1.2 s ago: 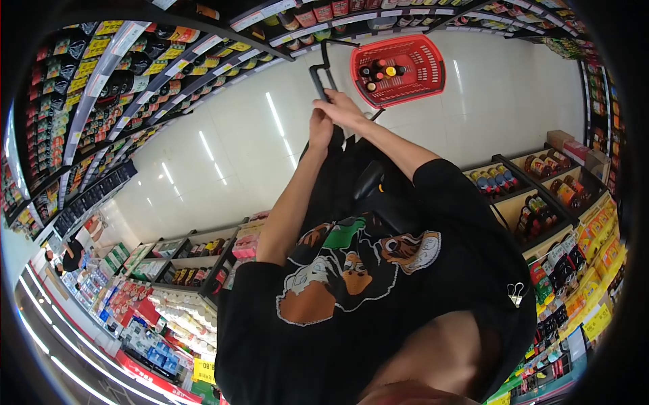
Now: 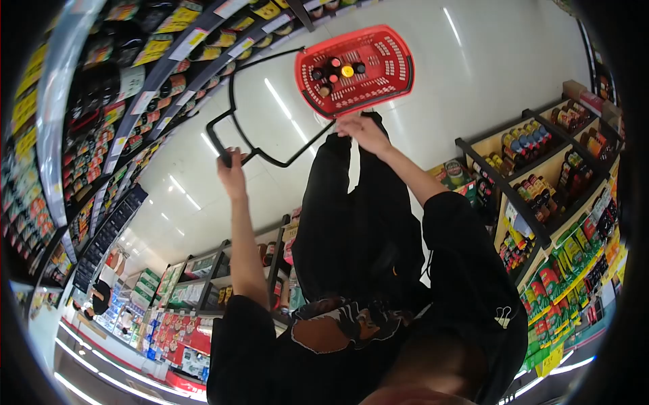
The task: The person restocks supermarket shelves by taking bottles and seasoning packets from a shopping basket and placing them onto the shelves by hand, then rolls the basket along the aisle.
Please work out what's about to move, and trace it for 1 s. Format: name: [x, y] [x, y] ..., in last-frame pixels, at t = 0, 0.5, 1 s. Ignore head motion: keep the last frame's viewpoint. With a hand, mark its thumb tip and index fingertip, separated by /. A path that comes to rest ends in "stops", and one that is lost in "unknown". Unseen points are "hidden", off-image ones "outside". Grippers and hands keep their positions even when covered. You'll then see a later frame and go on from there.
left hand: [235, 148]/[233, 148] [223, 148]/[196, 151] [222, 144]/[197, 148]
right hand: [343, 124]/[337, 122] [346, 86]/[349, 77] [339, 79]/[343, 65]

